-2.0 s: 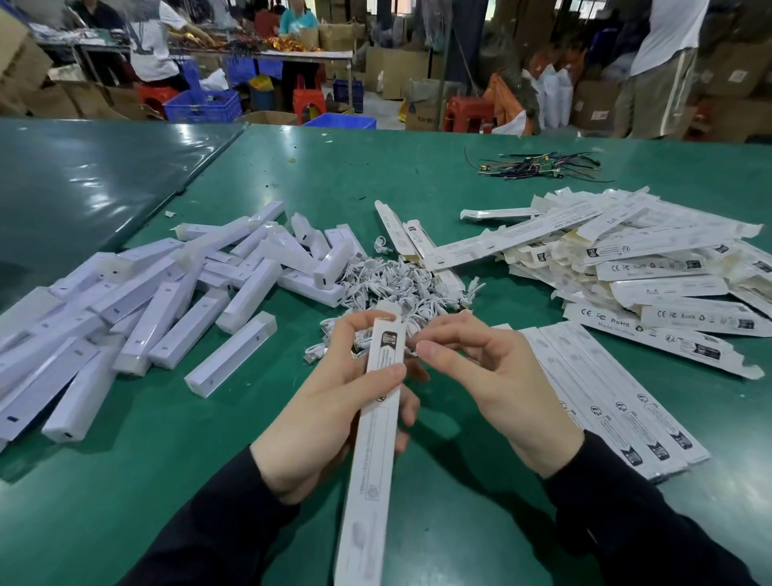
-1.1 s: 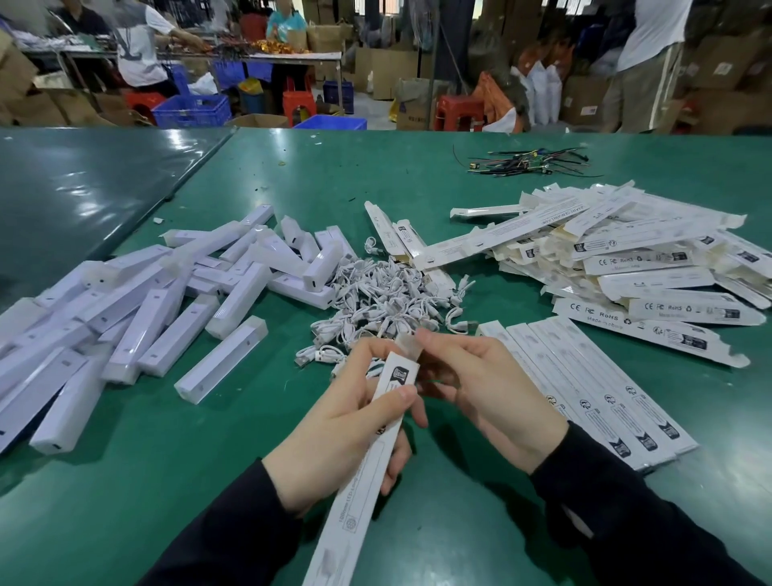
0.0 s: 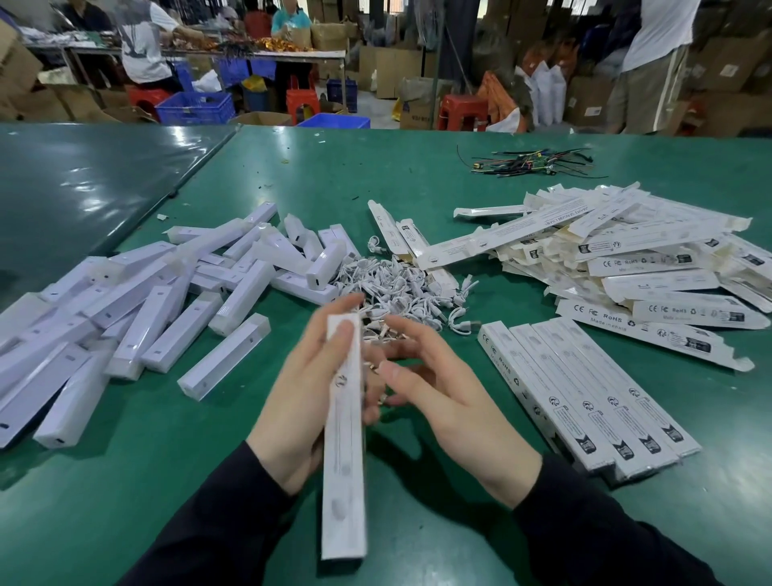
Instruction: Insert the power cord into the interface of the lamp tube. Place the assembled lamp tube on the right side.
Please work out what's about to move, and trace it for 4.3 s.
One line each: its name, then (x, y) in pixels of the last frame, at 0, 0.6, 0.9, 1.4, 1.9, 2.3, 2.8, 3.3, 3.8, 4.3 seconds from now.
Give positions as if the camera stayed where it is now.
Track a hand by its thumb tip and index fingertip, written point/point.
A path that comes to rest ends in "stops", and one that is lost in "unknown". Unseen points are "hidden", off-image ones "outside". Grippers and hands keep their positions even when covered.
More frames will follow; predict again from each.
long white printed carton: (344, 435) (428, 351) (520, 371) (670, 389) (655, 387) stops
long white printed carton: (697, 314) (697, 314) (697, 314) (697, 314) (693, 308) (727, 286) (382, 400) (388, 409) (389, 435) (391, 445)
left hand: (354, 321)/(373, 298) (367, 328)/(350, 299) (502, 454)/(463, 420) (420, 377)/(415, 368) (397, 370)/(400, 374) (401, 373)/(404, 377) (377, 343)/(403, 332) (381, 350)/(395, 352) (411, 375)/(393, 315) (410, 372)/(406, 328)
right hand: (375, 375)/(375, 325) (435, 388)/(446, 322) (482, 386)/(494, 340) (654, 392)/(637, 365) (676, 316)/(661, 289) (666, 293)/(659, 278) (376, 370)/(388, 290) (382, 363)/(362, 313) (398, 360)/(382, 320) (398, 352)/(386, 346)

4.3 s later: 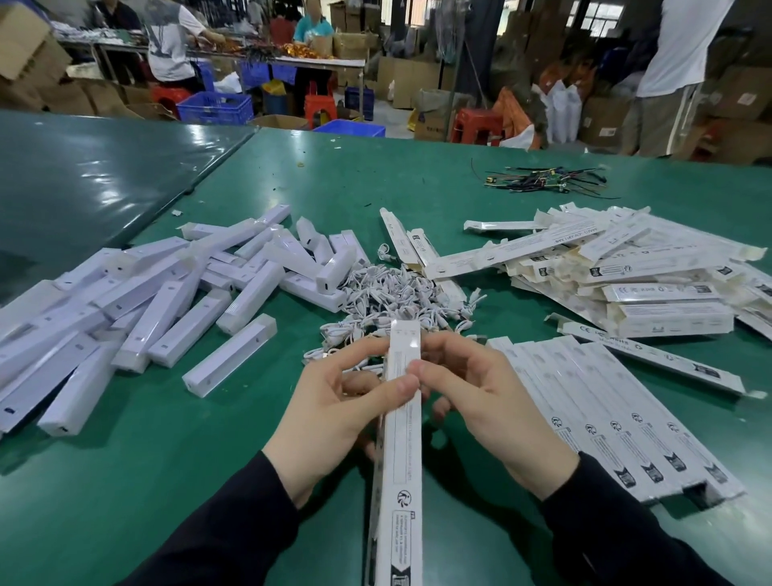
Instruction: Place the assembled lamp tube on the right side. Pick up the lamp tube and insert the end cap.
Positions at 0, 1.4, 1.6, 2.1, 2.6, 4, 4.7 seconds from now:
long white printed carton: (399, 459) (419, 470) (423, 484) (416, 483) (387, 477) (267, 349) (382, 435)
white lamp tube: (230, 355) (230, 355) (230, 355) (230, 355) (230, 355) (357, 283) (500, 301)
left hand: (419, 386)/(417, 341) (430, 403)/(432, 360) (436, 414)/(432, 376) (438, 409)/(416, 376) (413, 386)/(406, 361) (299, 279)/(342, 319) (404, 371)/(423, 408)
right hand: (408, 365)/(396, 357) (433, 335)/(415, 331) (423, 345)/(398, 362) (424, 355)/(402, 364) (439, 355)/(396, 361) (343, 304)/(349, 301) (500, 265)/(532, 257)

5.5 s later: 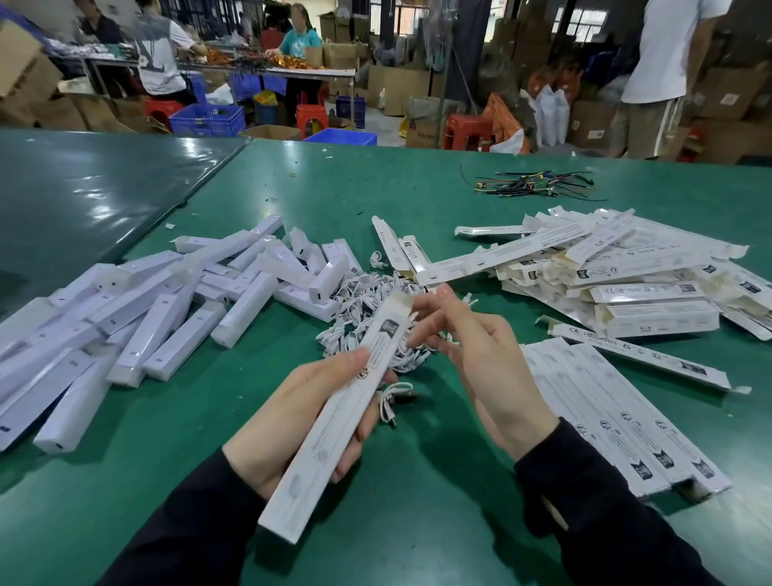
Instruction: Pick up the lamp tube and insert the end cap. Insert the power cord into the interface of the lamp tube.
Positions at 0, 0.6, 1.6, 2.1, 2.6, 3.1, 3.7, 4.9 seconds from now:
long white printed carton: (339, 419) (312, 369) (319, 393) (337, 412) (348, 444) (348, 476) (343, 446) (349, 450)
coiled white USB cable: (392, 400) (384, 398) (370, 370) (424, 314) (422, 331) hidden hidden hidden
left hand: (369, 355)/(388, 396) (307, 308)/(356, 325) (361, 367)/(355, 354) (392, 366)/(391, 375) (405, 412)/(412, 419) (412, 445)/(419, 448) (399, 399)/(416, 405) (404, 383)/(396, 326)
right hand: (437, 290)/(408, 342) (372, 422)/(370, 390) (360, 395)/(365, 359) (413, 319)/(414, 298) (429, 340)/(413, 322) (421, 380)/(418, 363) (420, 352)/(423, 341) (394, 353)/(398, 332)

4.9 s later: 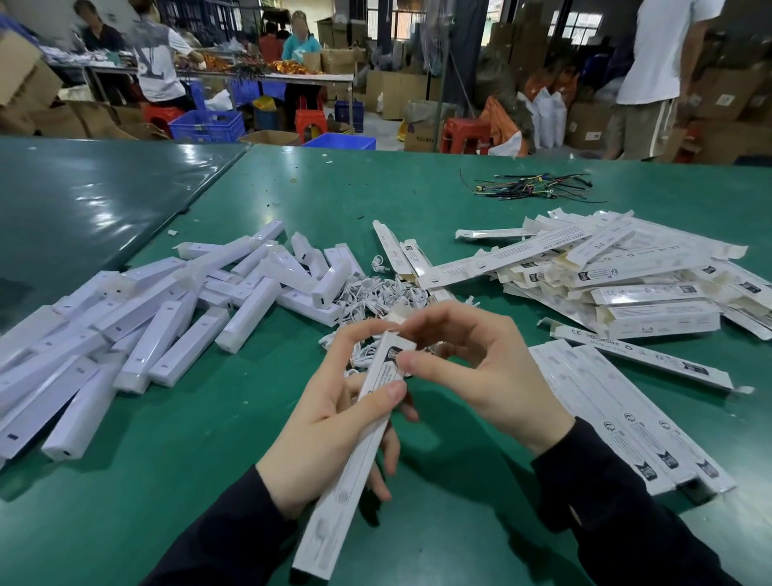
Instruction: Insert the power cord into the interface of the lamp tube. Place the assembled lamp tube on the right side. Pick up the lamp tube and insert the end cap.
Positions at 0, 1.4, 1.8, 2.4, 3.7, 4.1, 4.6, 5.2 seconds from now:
long white printed carton: (356, 453) (292, 487) (450, 450) (663, 400) stops
long white printed carton: (641, 356) (641, 356) (641, 356) (641, 356) (370, 381) (364, 393) (369, 453) (368, 481)
left hand: (410, 386)/(401, 331) (398, 385)/(436, 446) unknown
right hand: (398, 357)/(402, 336) (383, 419)/(358, 362) unknown

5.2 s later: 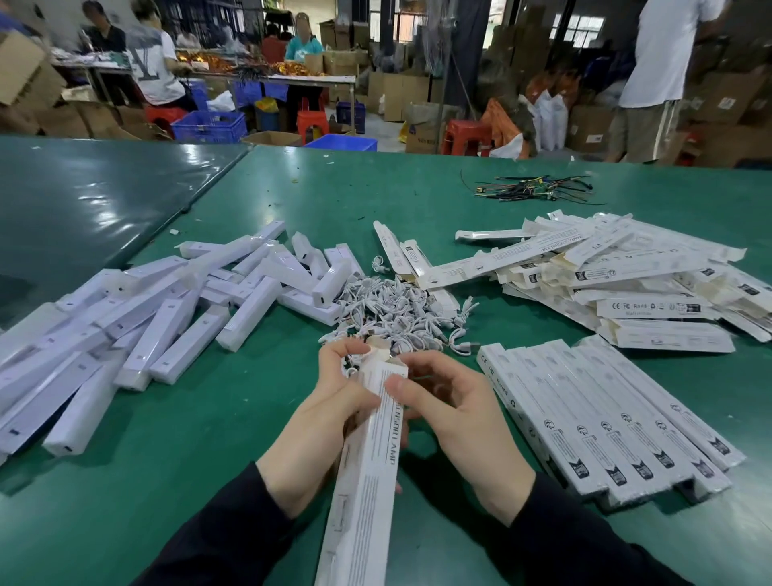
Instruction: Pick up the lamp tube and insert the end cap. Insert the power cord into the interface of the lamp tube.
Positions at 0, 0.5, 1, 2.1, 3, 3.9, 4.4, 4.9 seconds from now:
long white printed carton: (367, 477) (366, 477) (354, 482) (388, 469) (396, 491) (246, 496) (301, 334) (289, 359)
left hand: (385, 406)/(378, 356) (394, 432)/(387, 356) (413, 384)/(383, 345) (406, 385)/(389, 356) (418, 407)/(410, 390) (398, 397)/(382, 368) (234, 298)/(280, 291) (246, 300)/(284, 298)
right hand: (387, 385)/(387, 372) (392, 383)/(394, 369) (371, 418)/(360, 385) (365, 424)/(396, 350) (410, 363)/(384, 375) (371, 423)/(360, 389) (359, 337)/(376, 425) (316, 288)/(336, 288)

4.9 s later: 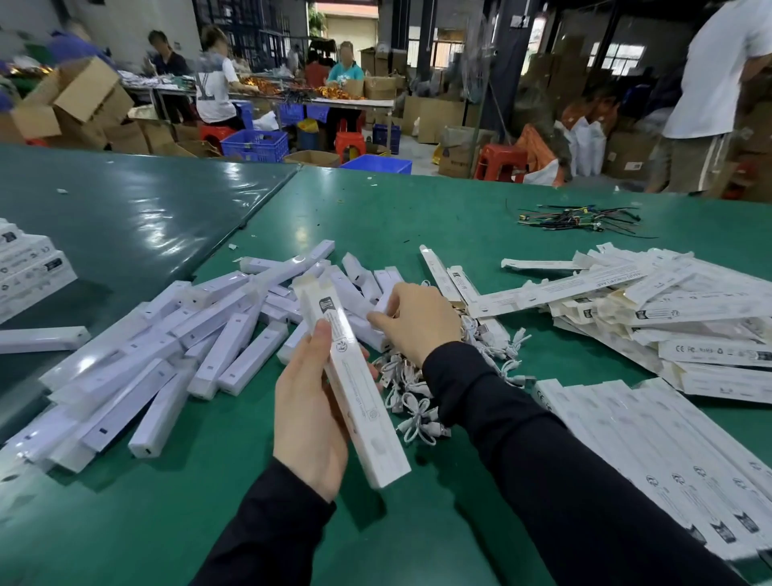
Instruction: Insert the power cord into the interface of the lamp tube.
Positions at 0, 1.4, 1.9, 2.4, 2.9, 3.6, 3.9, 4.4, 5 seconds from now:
long white printed carton: (351, 381) (359, 404) (393, 434) (417, 477) (415, 519) (409, 493) (402, 487) (368, 431) (382, 432)
white lamp tube: (386, 302) (426, 391) (526, 387) (535, 372) (576, 432) (507, 372) hidden hidden hidden
coiled white USB cable: (422, 420) (422, 420) (422, 420) (422, 420) (422, 420) (422, 420) (422, 420) (422, 420) (445, 391)
left hand: (326, 324)/(352, 321) (350, 330)/(384, 344) (408, 357)/(442, 378) (467, 398)/(474, 440) (486, 458)/(481, 477) (469, 419)/(470, 437) (464, 413)/(472, 422) (383, 351)/(399, 361) (438, 401)/(417, 375)
right hand: (372, 311)/(390, 311) (448, 420)/(445, 361) (525, 329)/(475, 331) (513, 351)/(499, 315) (549, 453)/(542, 435) (489, 391)/(506, 348) (483, 351)/(450, 388) (431, 432)/(429, 388) (447, 395)/(455, 376)

